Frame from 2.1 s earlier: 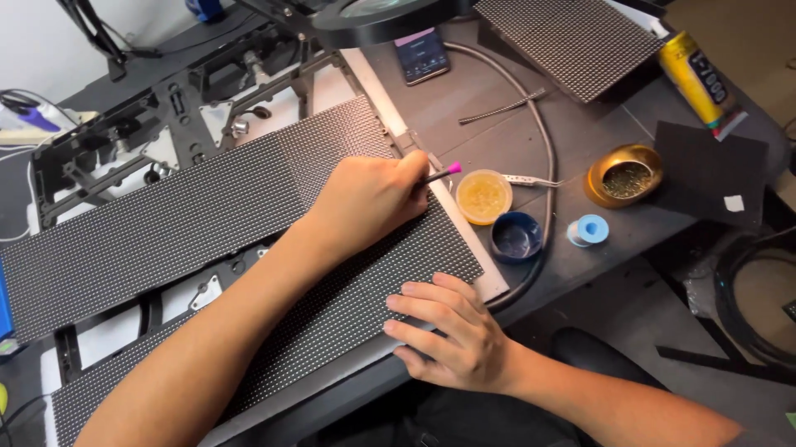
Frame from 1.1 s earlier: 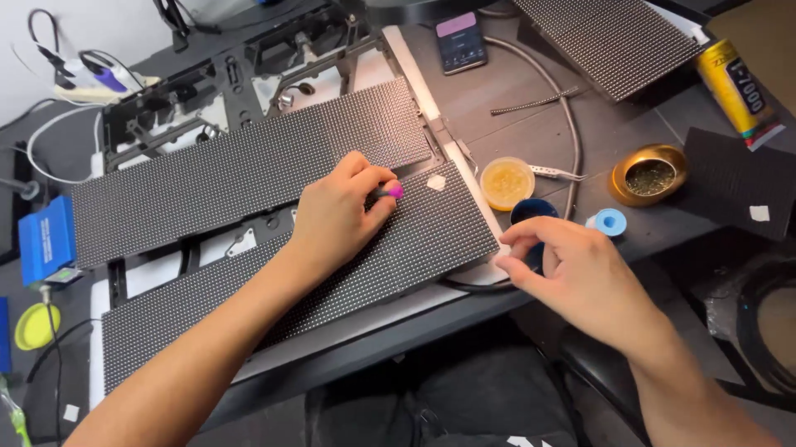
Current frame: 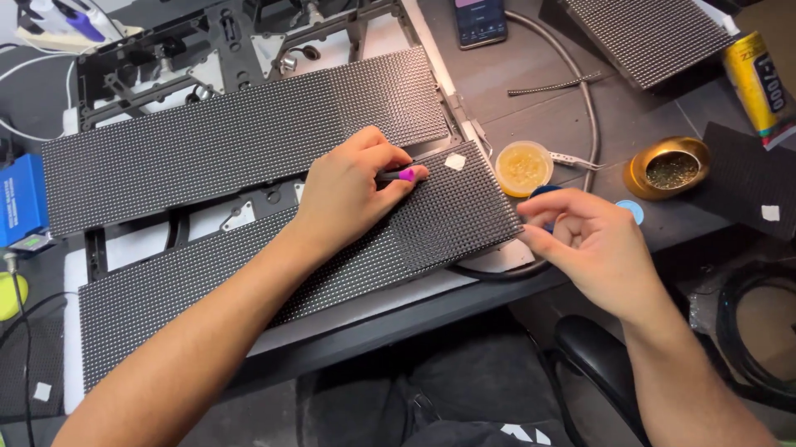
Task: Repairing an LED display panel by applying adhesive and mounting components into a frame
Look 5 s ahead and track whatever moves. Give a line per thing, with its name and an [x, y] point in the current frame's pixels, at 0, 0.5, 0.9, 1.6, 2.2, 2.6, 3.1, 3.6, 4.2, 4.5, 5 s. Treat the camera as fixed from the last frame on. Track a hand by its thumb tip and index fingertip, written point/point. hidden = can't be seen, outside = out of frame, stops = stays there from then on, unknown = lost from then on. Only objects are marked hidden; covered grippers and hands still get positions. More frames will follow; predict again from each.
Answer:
small screwdriver with pink cap: [384, 178] [371, 163] [340, 179] [312, 265] [328, 268] [337, 283] [327, 267] [275, 309] [261, 317] [259, 316] [272, 329]
square black mesh mask with white sticker: [453, 207] [448, 195] [497, 190] [660, 95] outside [750, 187] [756, 183] stops
long black LED module: [302, 263] [302, 263] [302, 263] [302, 263] [302, 263] [302, 263] [302, 263] [286, 251] [280, 252] [277, 256] [271, 276]
left hand: [422, 174]/[409, 172] [415, 159]/[402, 162] [391, 175]/[400, 195] [337, 269]/[350, 230] [371, 265]/[363, 244] [368, 262]/[360, 245] [380, 271]/[351, 238] [283, 303]/[295, 286] [265, 312]/[276, 307] [270, 321]/[275, 307] [258, 326]/[275, 311]
right hand: [526, 233]/[523, 210] [516, 246]/[514, 200] [593, 202]/[593, 183] [725, 176]/[727, 180] outside [786, 213]/outside [666, 294]/[644, 333] [397, 309]/[362, 289] [341, 271]/[313, 263] [373, 272]/[340, 264] [440, 418]/[398, 396]

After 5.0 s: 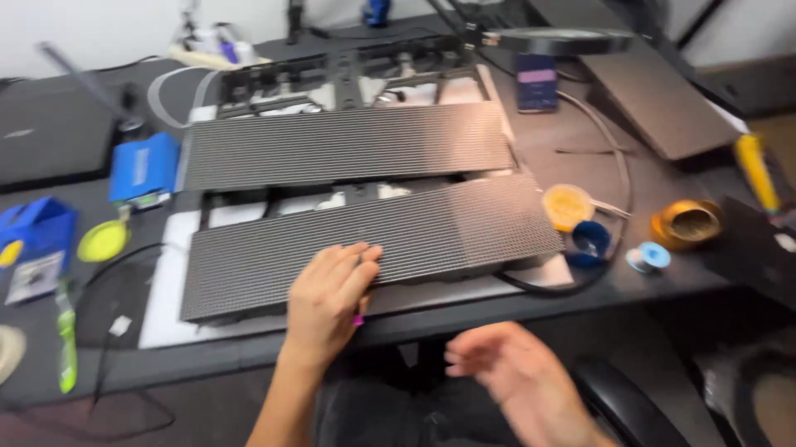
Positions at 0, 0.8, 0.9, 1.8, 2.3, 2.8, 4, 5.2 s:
small screwdriver with pink cap: [358, 292] [345, 263] [344, 266] [339, 245] stops
yellow T-7000 glue tube: [761, 176] [769, 186] [779, 179] [507, 337] [464, 330] [473, 288] [419, 138] [438, 150]
small white glue cap: [740, 127] [748, 138] [767, 128] [626, 323] [561, 332] [563, 295] [507, 109] [536, 118]
left hand: [359, 280]/[376, 269] [355, 280]/[365, 254] [353, 281]/[364, 261] [495, 371]/[485, 302] [468, 320]/[456, 292] [479, 266]/[463, 247] [434, 109]/[429, 120] [459, 122]/[452, 130]
right hand: [512, 355]/[470, 348] [754, 185]/[784, 153] [766, 179]/outside [551, 367]/[559, 301] [566, 301]/[573, 354] [593, 272]/[569, 302] [515, 110]/[515, 112] [540, 98]/[529, 101]

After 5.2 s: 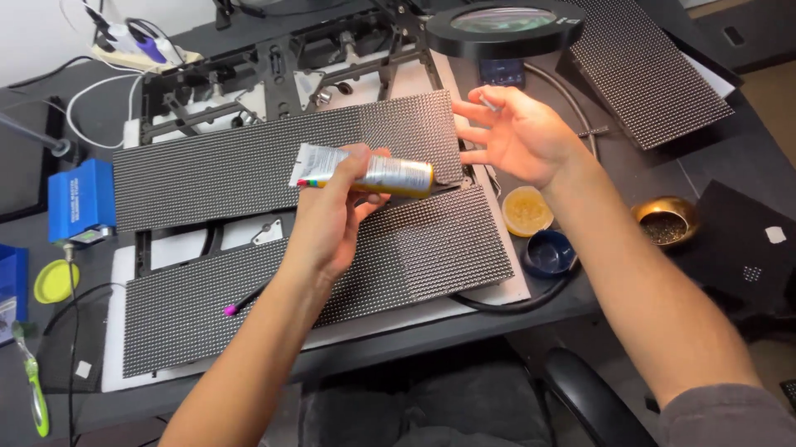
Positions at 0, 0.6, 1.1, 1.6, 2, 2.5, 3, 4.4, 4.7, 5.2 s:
yellow T-7000 glue tube: [363, 171] [422, 101] [429, 112] [434, 112] [434, 113] [436, 114] stops
left hand: [370, 151]/[372, 152] [448, 86]/[435, 68] [451, 100]/[444, 85] [454, 102]/[448, 93] [455, 104]/[452, 92] [457, 103]/[455, 93] stops
right hand: [481, 92]/[469, 97] [486, 102]/[480, 112] [481, 101]/[477, 111] [482, 104]/[478, 109] stops

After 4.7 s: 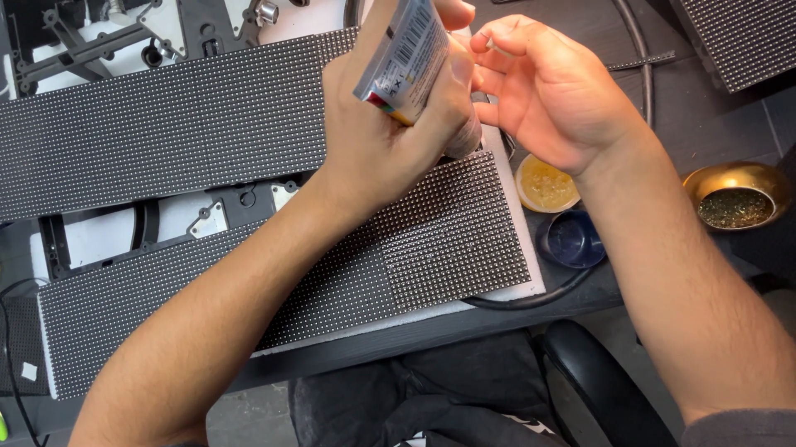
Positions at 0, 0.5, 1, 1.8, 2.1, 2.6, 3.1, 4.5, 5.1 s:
yellow T-7000 glue tube: [420, 75] [420, 73] [417, 75] [395, 81] hidden outside outside outside outside
small white glue cap: [491, 43] [490, 42] [489, 44] [493, 43] [501, 38] [475, 60] [457, 289] outside outside
left hand: [458, 64]/[457, 24] [455, 52]/[457, 22] [458, 63]/[461, 26] [451, 52]/[436, 18] [436, 140]/[405, 40] outside/[190, 392] [240, 418]/[273, 378] outside/[254, 413] outside/[238, 434]
right hand: [493, 33]/[492, 44] [493, 40]/[490, 45] [491, 35]/[491, 43] [496, 32]/[490, 49] [495, 25]/[499, 36] [473, 35]/[469, 42] [483, 233]/[472, 207] outside outside

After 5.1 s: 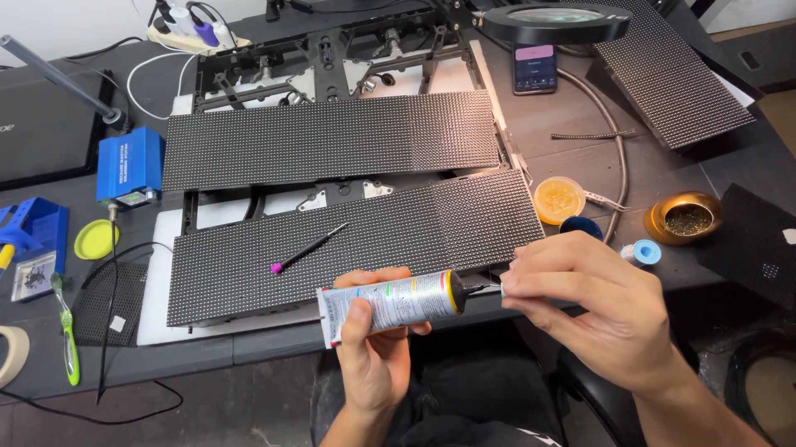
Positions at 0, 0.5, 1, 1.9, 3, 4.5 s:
yellow T-7000 glue tube: [391, 305] [407, 328] [531, 375] [610, 141] [588, 153] [588, 153]
small white glue cap: [507, 287] [512, 302] [556, 333] [673, 151] [635, 185] [635, 185]
left hand: [360, 303]/[374, 285] [395, 345]/[387, 304] [527, 403]/[553, 404] [455, 180]/[460, 95] [450, 169]/[465, 74] [453, 168]/[464, 71]
right hand: [508, 303]/[509, 287] [512, 310]/[506, 290] [572, 308]/[580, 350] [685, 152]/[667, 188] [499, 154]/[504, 117] [520, 166]/[508, 152]

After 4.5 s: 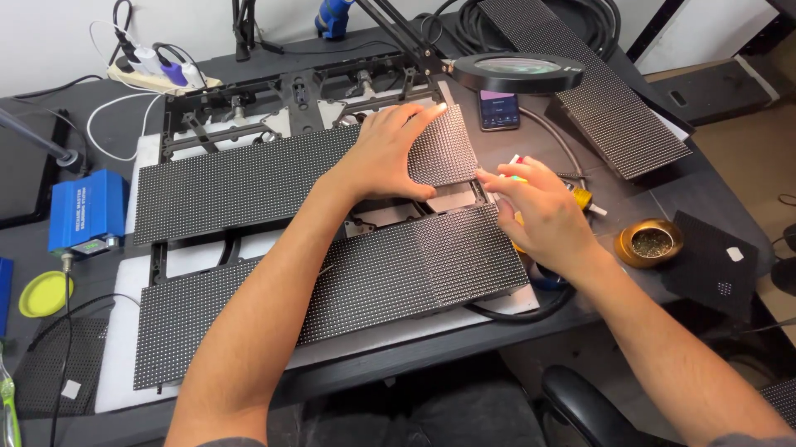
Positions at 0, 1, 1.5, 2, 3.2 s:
small screwdriver with pink cap: [317, 274] [317, 274] [317, 274] [317, 262] [340, 363]
left hand: [436, 202]/[441, 111] [434, 199]/[433, 116] [347, 261]/[334, 236] [315, 265]/[311, 259] [338, 338]/[350, 321]
right hand: [500, 199]/[488, 187] outside [486, 413]/[473, 405] [440, 402]/[473, 406] [468, 308]/[424, 301]

